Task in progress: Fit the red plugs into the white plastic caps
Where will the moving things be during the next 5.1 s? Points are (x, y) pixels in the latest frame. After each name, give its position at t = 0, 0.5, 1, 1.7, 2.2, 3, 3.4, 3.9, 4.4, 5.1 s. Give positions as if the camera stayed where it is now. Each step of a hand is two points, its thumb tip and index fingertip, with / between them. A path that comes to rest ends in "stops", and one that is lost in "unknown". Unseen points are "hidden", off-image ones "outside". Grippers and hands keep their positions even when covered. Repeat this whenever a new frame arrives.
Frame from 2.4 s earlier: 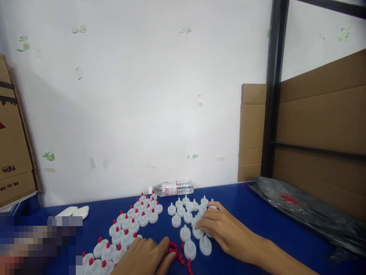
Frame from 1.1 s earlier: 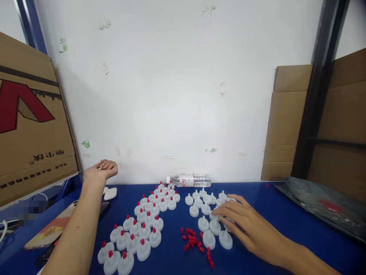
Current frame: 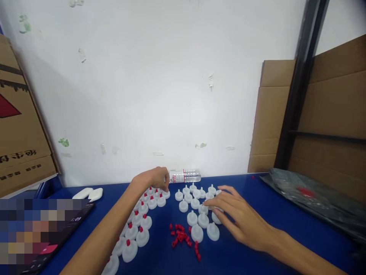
white plastic cap: (166, 194) (169, 191) (171, 187) (224, 191) (220, 194) (231, 178) (232, 188) (226, 194) stops
white plastic cap: (161, 202) (161, 202) (161, 202) (161, 202) (161, 202) (161, 202) (161, 202) (170, 196) (220, 199) (233, 180)
right hand: (215, 211)/(203, 207) (215, 211)/(202, 199) (214, 208)/(203, 191) (220, 196)/(217, 178) (218, 199)/(216, 186) (227, 179)/(226, 177) (230, 184)/(232, 186) (227, 177)/(225, 180) (215, 202)/(210, 192) (229, 178)/(231, 180)

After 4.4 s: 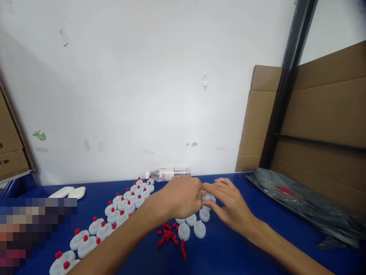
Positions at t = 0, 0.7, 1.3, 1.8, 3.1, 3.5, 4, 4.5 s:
white plastic cap: (208, 198) (221, 179) (223, 195) (223, 195) (223, 195) hidden hidden hidden
white plastic cap: hidden hidden (146, 195) (148, 196) (214, 185) (216, 196) (216, 212) (217, 213)
left hand: (204, 194)/(197, 207) (168, 213)/(166, 214) (157, 188)/(154, 182) (155, 189)/(153, 183) (189, 181)/(182, 189) (175, 219)/(169, 217) (154, 186)/(152, 180) (161, 184)/(159, 180)
right hand: (203, 200)/(198, 191) (218, 177)/(220, 179) (220, 185)/(225, 192) (220, 175)/(224, 186) (212, 187)/(210, 183) (210, 195)/(213, 196) (214, 203)/(220, 208) (209, 194)/(212, 201)

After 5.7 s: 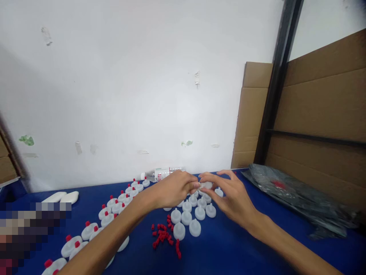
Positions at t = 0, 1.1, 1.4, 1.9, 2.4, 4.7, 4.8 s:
white plastic cap: (206, 186) (218, 202) stops
white plastic cap: (146, 183) (146, 183) (146, 183) (146, 189) (199, 187) (219, 194) (219, 194)
white plastic cap: hidden hidden hidden hidden hidden (138, 202) (150, 199)
left hand: (200, 183)/(189, 195) (153, 182)/(150, 177) (146, 182)/(145, 176) (150, 186)/(149, 180) (199, 180)/(188, 184) (154, 188)/(152, 182) (158, 190)/(155, 187)
right hand: (206, 185)/(202, 180) (215, 184)/(217, 189) (213, 183)/(214, 188) (211, 182)/(212, 189) (198, 199)/(198, 178) (212, 175)/(212, 178) (210, 177)/(208, 177)

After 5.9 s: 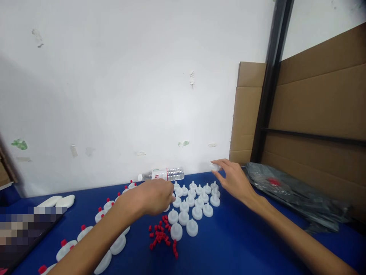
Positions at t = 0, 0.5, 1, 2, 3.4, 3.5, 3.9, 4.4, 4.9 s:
white plastic cap: (215, 167) (218, 174) (212, 176) (206, 184) stops
white plastic cap: hidden hidden hidden hidden (197, 186) (197, 186) (224, 162) (216, 178) (212, 182)
left hand: (173, 199)/(165, 206) (161, 221)/(158, 217) (148, 196)/(145, 197) (138, 187)/(137, 183) (197, 180)/(184, 191) (198, 179)/(183, 189) (183, 184)/(171, 195) (164, 215)/(161, 210) (152, 191)/(150, 185)
right hand: (215, 169)/(211, 164) (217, 172)/(218, 173) (215, 173)/(212, 175) (211, 175)/(205, 176) (198, 190)/(192, 182) (200, 187)/(193, 180) (220, 164)/(219, 159) (216, 175)/(215, 177) (215, 172)/(213, 176)

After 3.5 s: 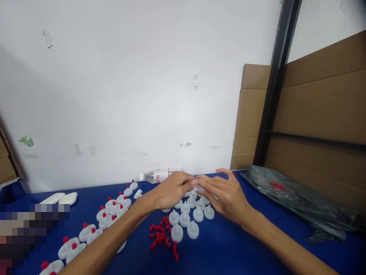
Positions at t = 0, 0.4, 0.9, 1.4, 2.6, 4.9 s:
white plastic cap: (200, 187) (226, 164) (219, 180) (214, 184) stops
white plastic cap: (138, 194) (138, 195) (138, 196) (139, 197) (206, 189) (222, 186)
small red plug: hidden hidden hidden (145, 198) (195, 182) hidden
left hand: (200, 180)/(186, 190) (186, 185)/(174, 196) (165, 216)/(162, 210) (153, 191)/(152, 185) (202, 178)/(202, 180) (144, 183)/(143, 177)
right hand: (202, 189)/(196, 182) (223, 165)/(222, 161) (218, 177)/(218, 179) (218, 174)/(215, 178) (199, 196)/(198, 175) (217, 171)/(221, 176)

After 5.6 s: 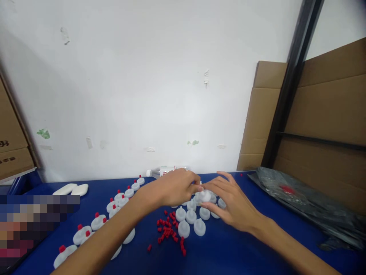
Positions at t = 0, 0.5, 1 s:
white plastic cap: (206, 196) (212, 192) (209, 194)
left hand: (202, 188)/(192, 197) (210, 184)/(203, 192) (207, 185)/(197, 197)
right hand: (203, 202)/(199, 188) (209, 195)/(205, 190) (207, 197)/(203, 189)

